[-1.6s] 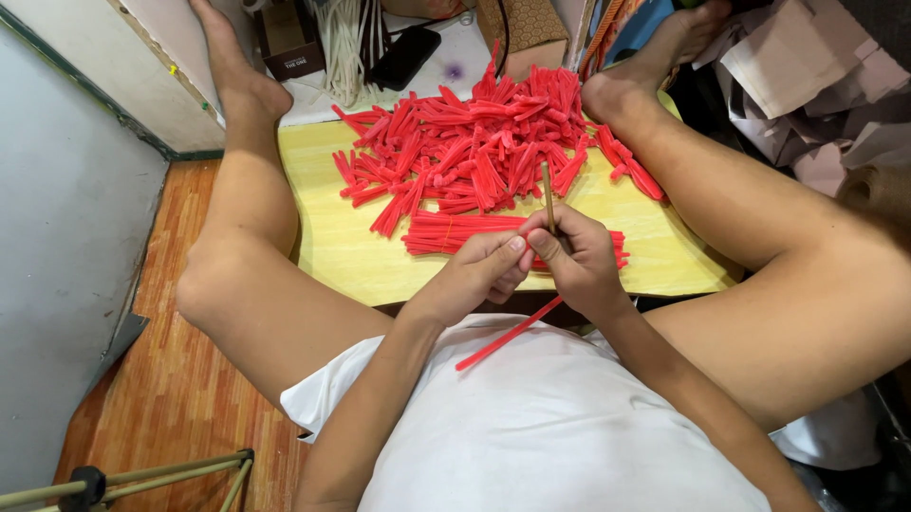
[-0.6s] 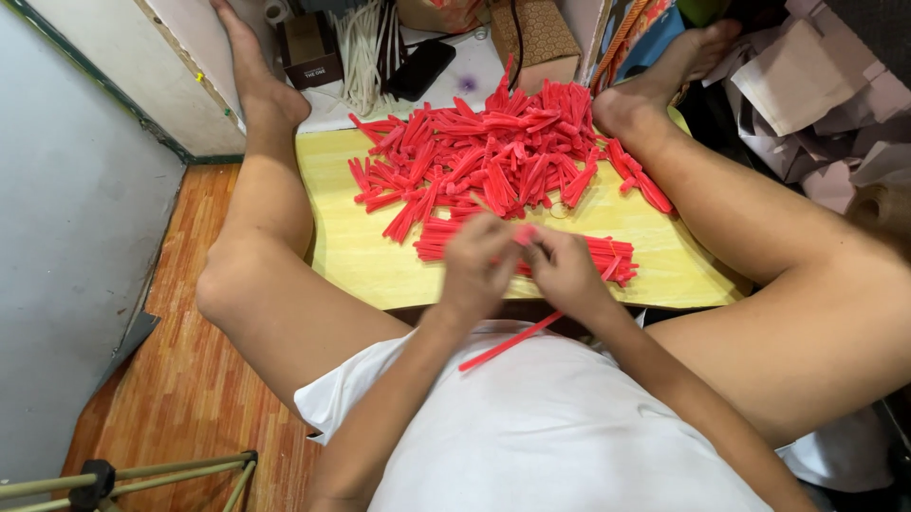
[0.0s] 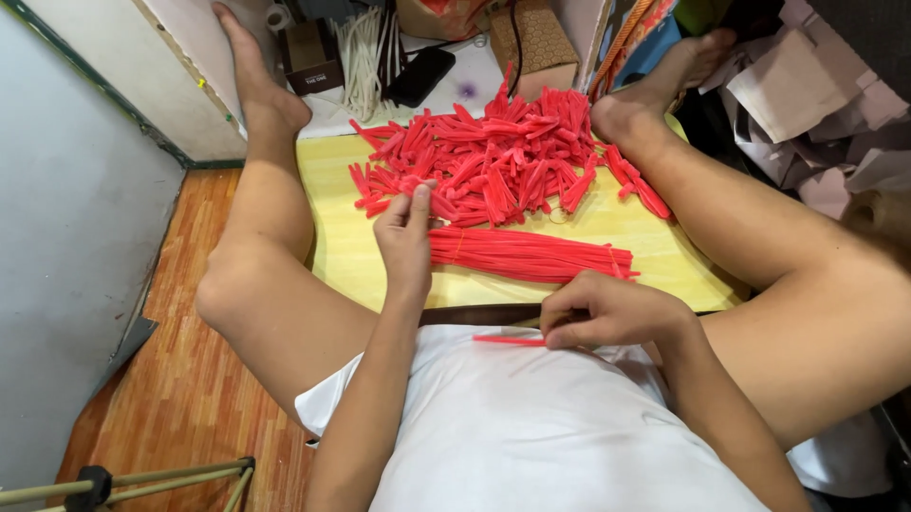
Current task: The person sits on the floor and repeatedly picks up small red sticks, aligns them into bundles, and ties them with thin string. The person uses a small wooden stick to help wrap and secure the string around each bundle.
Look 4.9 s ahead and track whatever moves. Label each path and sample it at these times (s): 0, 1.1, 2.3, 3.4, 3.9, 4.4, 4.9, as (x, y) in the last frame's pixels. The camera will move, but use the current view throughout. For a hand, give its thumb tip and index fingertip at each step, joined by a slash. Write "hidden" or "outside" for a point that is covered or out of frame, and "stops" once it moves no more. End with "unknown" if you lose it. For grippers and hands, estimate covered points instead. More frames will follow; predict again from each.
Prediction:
thin wooden stick: hidden (555, 203) (541, 251) (664, 201) (654, 207) (652, 217) (717, 209)
long red pipe cleaner: (524, 341) (540, 244) (452, 204) (562, 252) (563, 256) (569, 247) (600, 230)
small folded bunch of red pipe cleaners: (417, 188) (534, 254) (434, 201) hidden hidden hidden hidden
left hand: (423, 188)/(434, 184) (547, 257)/(557, 237) (446, 202)/(450, 184) (529, 264)/(510, 281) (530, 268)/(513, 283) (530, 252)/(517, 279) (552, 272)/(544, 265)
right hand: (542, 344)/(548, 346) (546, 228)/(537, 234) (542, 259)/(536, 257) (608, 205)/(611, 185) (603, 206)/(604, 194) (618, 202)/(616, 203) (683, 190)/(671, 196)

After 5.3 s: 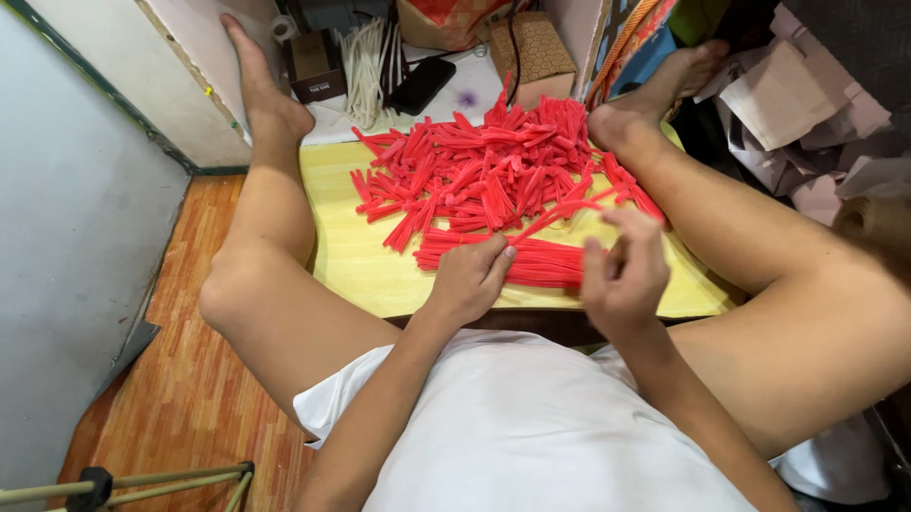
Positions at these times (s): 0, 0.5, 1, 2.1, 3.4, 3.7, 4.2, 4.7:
thin wooden stick: (629, 249) (533, 292) (554, 288) (545, 316) (531, 292) (566, 238) (538, 303) (549, 280)
long red pipe cleaner: (548, 219) (571, 221) (604, 233) (589, 241) (584, 243) (532, 265) (571, 232) (528, 225)
small folded bunch of red pipe cleaners: hidden hidden (529, 259) (496, 292) (520, 280) (521, 264) (514, 276) (512, 253)
left hand: (513, 253)/(497, 266) (521, 261)/(503, 276) (526, 253)/(532, 268) (519, 276)/(517, 296) (523, 275)/(523, 268) (521, 257)/(519, 254) (508, 281)/(508, 274) (527, 254)/(521, 252)
right hand: (592, 233)/(608, 216) (527, 260)/(523, 249) (546, 254)/(545, 249) (534, 275)/(532, 274) (533, 271)/(540, 270) (539, 262)/(533, 271) (529, 269)/(523, 264) (529, 257)/(527, 264)

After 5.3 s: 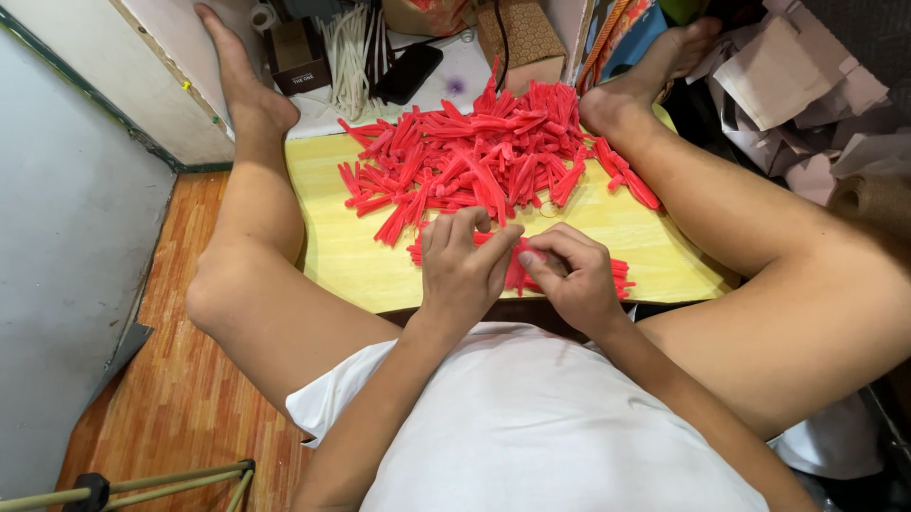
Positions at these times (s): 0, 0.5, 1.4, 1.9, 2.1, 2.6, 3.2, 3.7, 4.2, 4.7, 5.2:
thin wooden stick: (569, 251) (591, 234) (591, 208) (558, 230) (532, 241) (475, 189) (450, 182) (551, 308) (527, 300) (509, 301) (493, 302)
long red pipe cleaner: (520, 263) (532, 239) (521, 282) (515, 289) (514, 292) (476, 263) (474, 235) (550, 258) (538, 256) (509, 252) (520, 280)
small folded bunch of red pipe cleaners: (512, 259) (529, 243) (514, 235) (522, 251) (519, 245) (462, 209) (438, 198) hidden hidden hidden hidden
left hand: (513, 239)/(517, 231) (530, 254)/(535, 235) (509, 235)/(520, 231) (521, 247)/(529, 241) (519, 247)/(527, 236) (453, 205)/(473, 201) (430, 199)/(456, 203) (537, 302)/(530, 317) (514, 291)/(516, 303) (475, 227)/(484, 246) (493, 281)/(496, 294)
right hand: (523, 251)/(522, 252) (535, 243)/(534, 241) (563, 218)/(547, 218) (581, 212)/(579, 208) (551, 227)/(548, 221) (507, 270)/(493, 264) (504, 279)/(500, 282) (565, 208)/(564, 216) (543, 226)/(547, 234) (530, 264)/(536, 265) (526, 278)/(530, 276)

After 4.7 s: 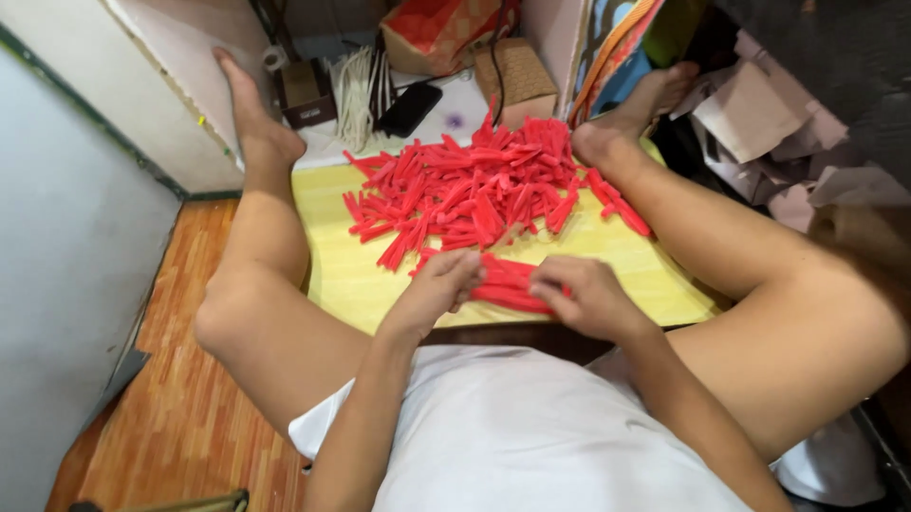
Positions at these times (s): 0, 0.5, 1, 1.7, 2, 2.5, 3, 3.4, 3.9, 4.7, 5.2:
thin wooden stick: (510, 326) (494, 327) (538, 260) (535, 250) (550, 275) (560, 262) (547, 272) (522, 238) (537, 242) (524, 270) (516, 268)
long red pipe cleaner: (510, 277) (521, 305) (526, 277) (522, 260) (537, 289) (544, 278) (531, 281) (498, 308) (541, 308) (531, 321) (532, 316)
small folded bunch of red pipe cleaners: hidden hidden hidden (515, 267) (510, 310) (520, 291) (520, 290) (511, 271) (522, 275) (527, 294) (543, 288)
left hand: (477, 254)/(486, 272) (495, 306)/(498, 319) (510, 270)/(517, 293) (512, 269)/(513, 285) (524, 287)/(526, 322) (538, 295)/(543, 289) (527, 290)/(528, 308) (507, 261)/(525, 252) (516, 268)/(525, 255) (527, 273)/(525, 274) (509, 271)/(510, 253)
right hand: (531, 289)/(536, 290) (526, 302)/(530, 301) (539, 273)/(540, 275) (533, 257)/(535, 263) (543, 280)/(541, 280) (555, 267)/(550, 265) (528, 286)/(532, 288) (521, 278)/(519, 250) (529, 272)/(522, 277) (536, 267)/(530, 259) (533, 262)/(532, 254)

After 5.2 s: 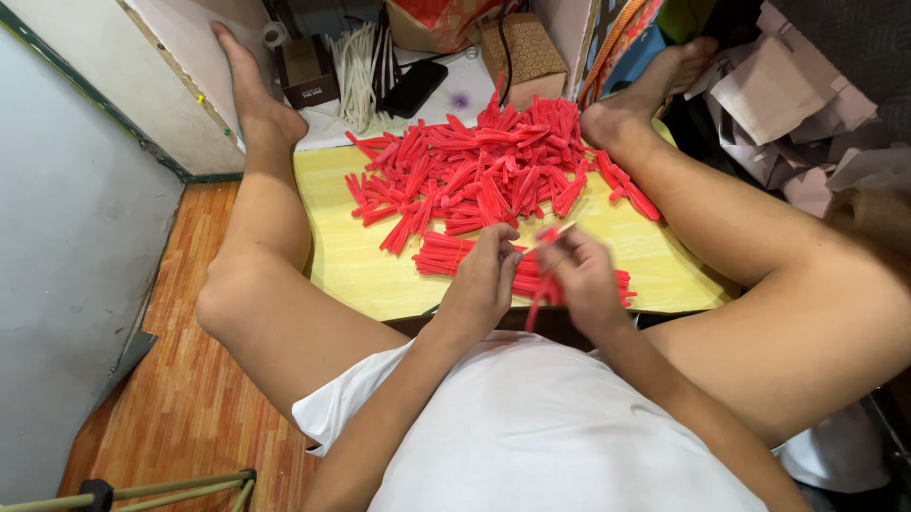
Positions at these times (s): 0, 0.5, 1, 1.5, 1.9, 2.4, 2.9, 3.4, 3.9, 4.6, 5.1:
thin wooden stick: (521, 253) (510, 241) (510, 255) (538, 242) (525, 237) (511, 250) (501, 244) (528, 242) (531, 238) (502, 230) (505, 249)
long red pipe cleaner: (537, 302) (565, 293) (562, 308) (571, 317) (562, 312) (567, 325) (559, 317) (552, 311) (554, 314) (514, 262) (523, 258)
small folded bunch of red pipe cleaners: (548, 273) (566, 257) (538, 277) (541, 276) (531, 275) (529, 282) (528, 279) (523, 276) (514, 280) (485, 249) (492, 254)
left hand: (514, 256)/(515, 237) (509, 248)/(516, 237) (518, 256)/(525, 249) (525, 259)/(528, 254) (516, 249)/(522, 239) (517, 253)/(521, 249) (507, 255)/(516, 265) (516, 258)/(529, 232) (522, 252)/(525, 248) (498, 241)/(498, 237) (507, 257)/(504, 251)
right hand: (538, 246)/(537, 239) (558, 230)/(548, 210) (530, 274)/(526, 253) (541, 250)/(535, 247) (532, 249)/(531, 242) (532, 259)/(527, 258) (531, 259)/(530, 257) (532, 257)/(533, 250) (532, 261)/(530, 256) (521, 284)/(511, 274) (538, 262)/(527, 247)

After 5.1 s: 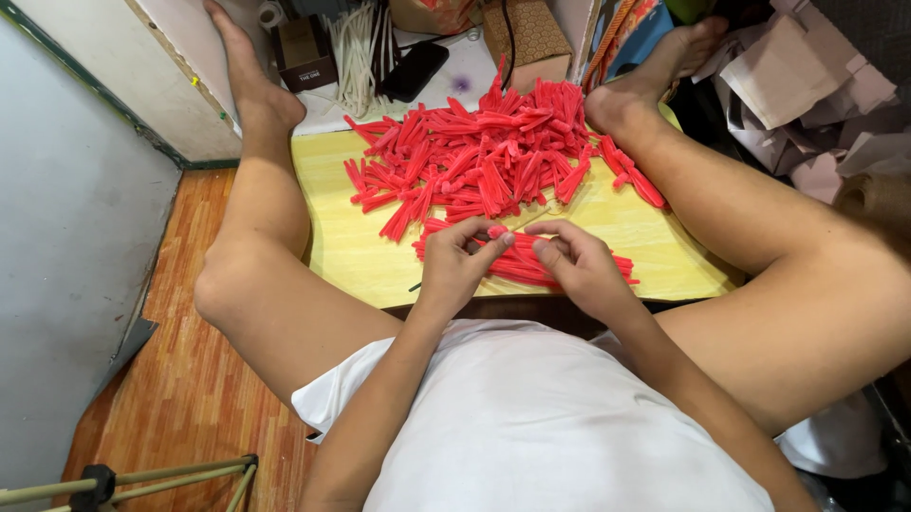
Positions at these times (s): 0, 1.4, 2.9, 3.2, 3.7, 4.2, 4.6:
thin wooden stick: (505, 233) (537, 276) (489, 242) (506, 241) (505, 242) (505, 245) (469, 235)
long red pipe cleaner: (524, 243) (562, 245) (546, 241) (558, 231) (552, 223) (555, 240) (515, 254)
small folded bunch of red pipe cleaners: (492, 239) (534, 278) hidden hidden hidden hidden hidden
left hand: (508, 242)/(505, 235) (525, 273)/(544, 276) (495, 249)/(523, 243) (510, 248)/(540, 242) (506, 249)/(528, 238) (509, 254)/(530, 244) (480, 240)/(503, 226)
right hand: (539, 247)/(528, 231) (580, 210)/(578, 213) (562, 239)/(559, 234) (538, 252)/(533, 246) (573, 218)/(566, 208) (568, 235)/(570, 240) (527, 280)/(545, 290)

